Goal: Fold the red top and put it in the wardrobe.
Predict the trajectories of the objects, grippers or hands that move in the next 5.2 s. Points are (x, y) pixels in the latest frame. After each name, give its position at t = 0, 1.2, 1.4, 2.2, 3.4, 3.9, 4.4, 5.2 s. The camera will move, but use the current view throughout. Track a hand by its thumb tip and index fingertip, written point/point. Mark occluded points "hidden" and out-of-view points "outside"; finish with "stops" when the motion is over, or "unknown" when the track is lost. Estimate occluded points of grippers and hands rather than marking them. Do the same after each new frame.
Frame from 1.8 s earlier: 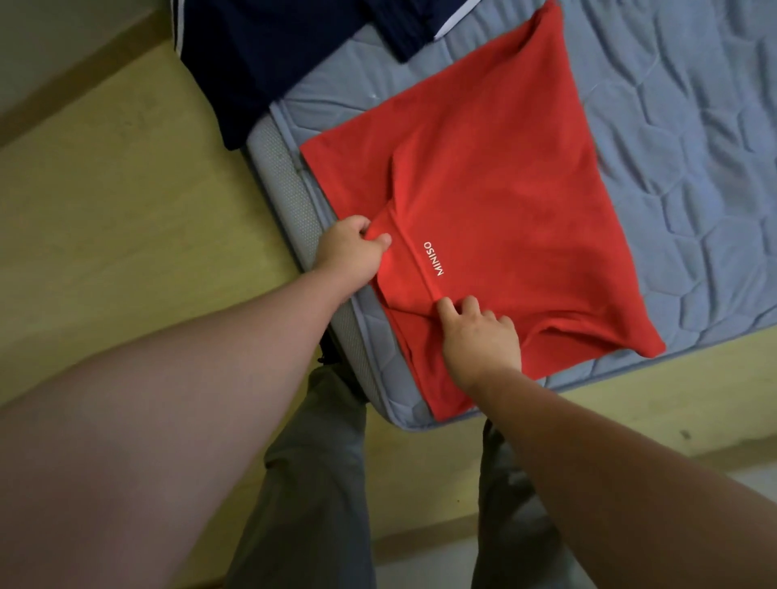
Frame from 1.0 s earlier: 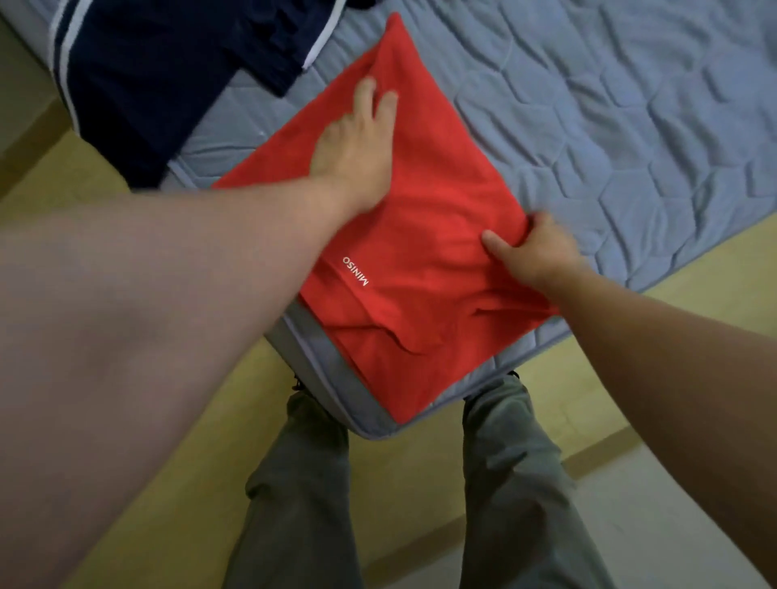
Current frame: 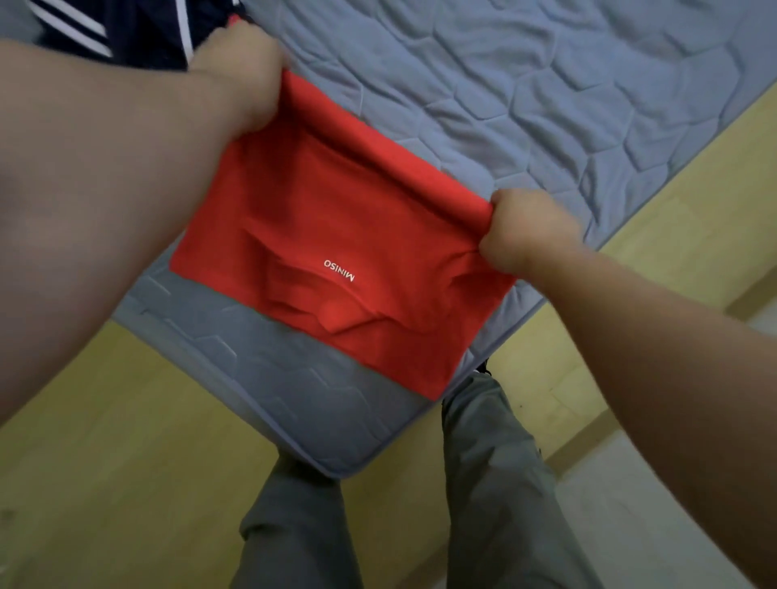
red top: hidden (311, 289) (330, 291) (324, 264) (315, 279) (317, 278) (255, 253) (261, 249)

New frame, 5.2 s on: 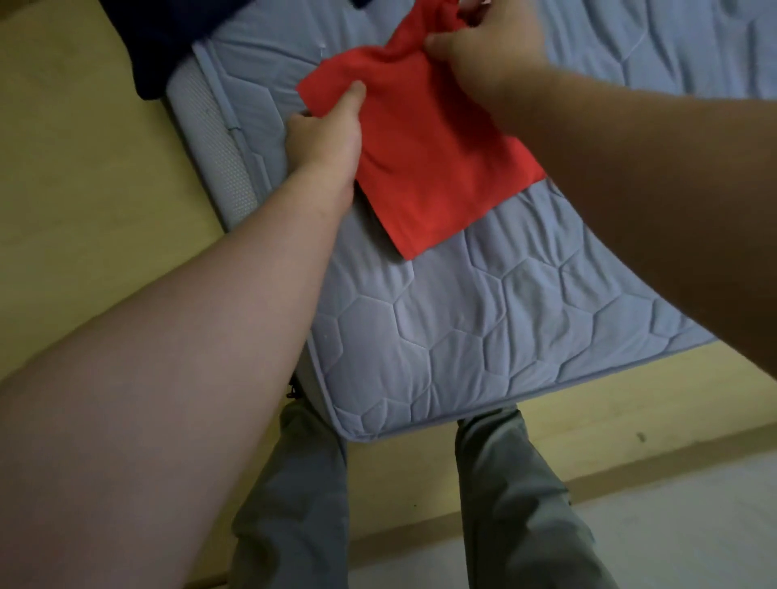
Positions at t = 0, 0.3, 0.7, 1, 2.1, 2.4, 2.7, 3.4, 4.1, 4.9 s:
red top: (425, 140) (433, 139) (444, 164) (426, 263) hidden hidden hidden hidden hidden hidden
left hand: (365, 86)/(340, 109) (362, 94)/(360, 94) (381, 167)/(357, 71) (374, 333)/(353, 89) unknown
right hand: (425, 27)/(449, 23) (424, 20)/(439, 36) (463, 122)/(454, 26) (495, 319)/(459, 196) unknown

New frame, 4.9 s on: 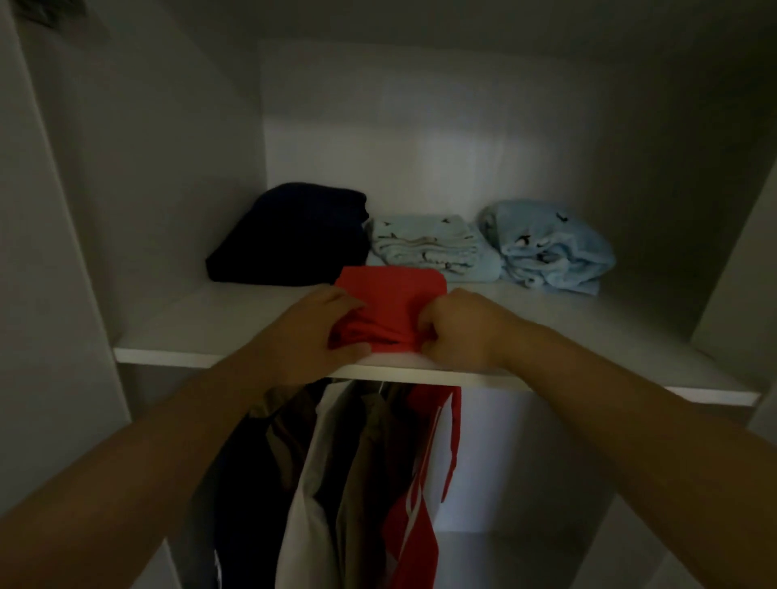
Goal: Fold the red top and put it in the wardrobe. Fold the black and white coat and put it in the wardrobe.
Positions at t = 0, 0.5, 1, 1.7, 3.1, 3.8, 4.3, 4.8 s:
left hand: (369, 348)/(368, 304) (355, 343)/(360, 317) (389, 316)/(385, 305) unknown
right hand: (425, 341)/(434, 344) (428, 351)/(422, 332) (456, 315)/(444, 308) unknown

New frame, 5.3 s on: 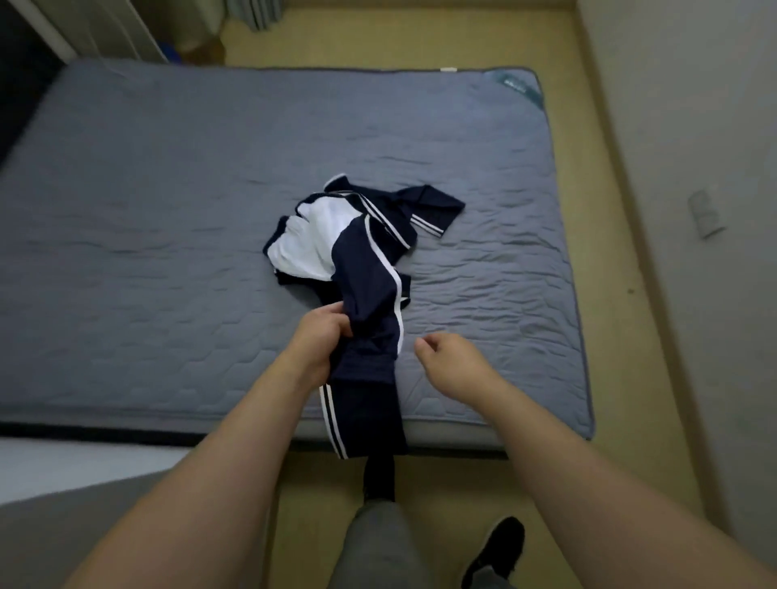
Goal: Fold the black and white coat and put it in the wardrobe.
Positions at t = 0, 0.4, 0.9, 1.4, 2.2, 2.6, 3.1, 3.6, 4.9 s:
black and white zip coat: (340, 255) (335, 242) (401, 284) (464, 241) (493, 264) (506, 252) (499, 196) (534, 246) (478, 368)
left hand: (352, 344)/(378, 314) (313, 227)/(335, 196) unknown
right hand: (417, 339)/(419, 362) (421, 323)/(424, 319) (426, 344)/(432, 298) outside outside (775, 174)/(716, 101) outside outside (617, 250)/(639, 282)

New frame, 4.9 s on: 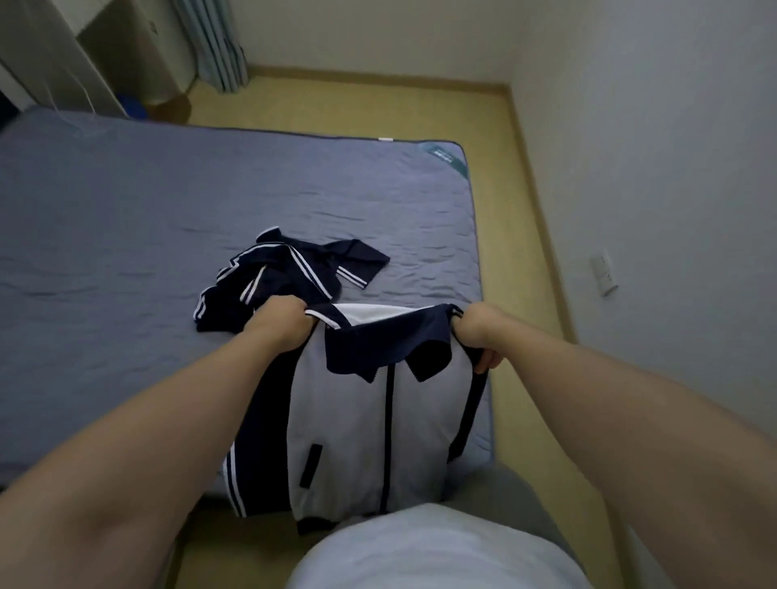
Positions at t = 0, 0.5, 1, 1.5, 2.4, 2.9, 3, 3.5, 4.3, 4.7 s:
black and white zip coat: (370, 419) (390, 337) (396, 336) (397, 333) (392, 321) (389, 337) (390, 337) (388, 340) (381, 348) (378, 347)
left hand: (310, 312)/(298, 327) (346, 283)/(338, 292) (363, 286)/(354, 295) (369, 279)/(358, 277) (393, 271)/(388, 284) (426, 310)/(423, 319) (449, 323)/(440, 339) (441, 341)/(442, 344) (420, 335)/(398, 346) (397, 355)/(402, 351)
right hand: (452, 315)/(471, 344) (419, 271)/(429, 285) (413, 297)/(406, 278) (399, 270)/(401, 275) (435, 307)/(427, 309) (435, 313)/(439, 315) (431, 305)/(436, 309) (426, 294)/(429, 309) (425, 316)/(418, 308) (435, 321)/(427, 308)

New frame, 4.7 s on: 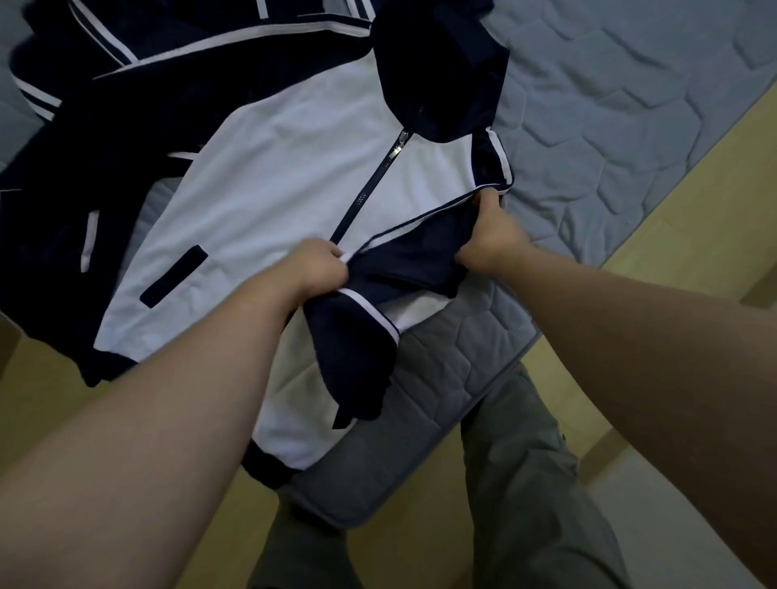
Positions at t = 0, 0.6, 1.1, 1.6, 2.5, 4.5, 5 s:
black and white zip coat: (303, 237) (317, 242) (320, 236) (322, 240) (305, 242) (276, 256) (254, 278)
left hand: (331, 278)/(348, 276) (295, 269)/(305, 255) (443, 290)/(410, 283) (468, 331)/(462, 329) (143, 187)/(118, 175) (89, 307)/(88, 314) (66, 306)/(84, 317)
right hand: (467, 251)/(475, 210) (437, 225)/(481, 186) (487, 186)/(490, 173) (512, 169)/(526, 190) (375, 264)/(341, 215) (262, 348)/(272, 360) (109, 219)/(71, 168)

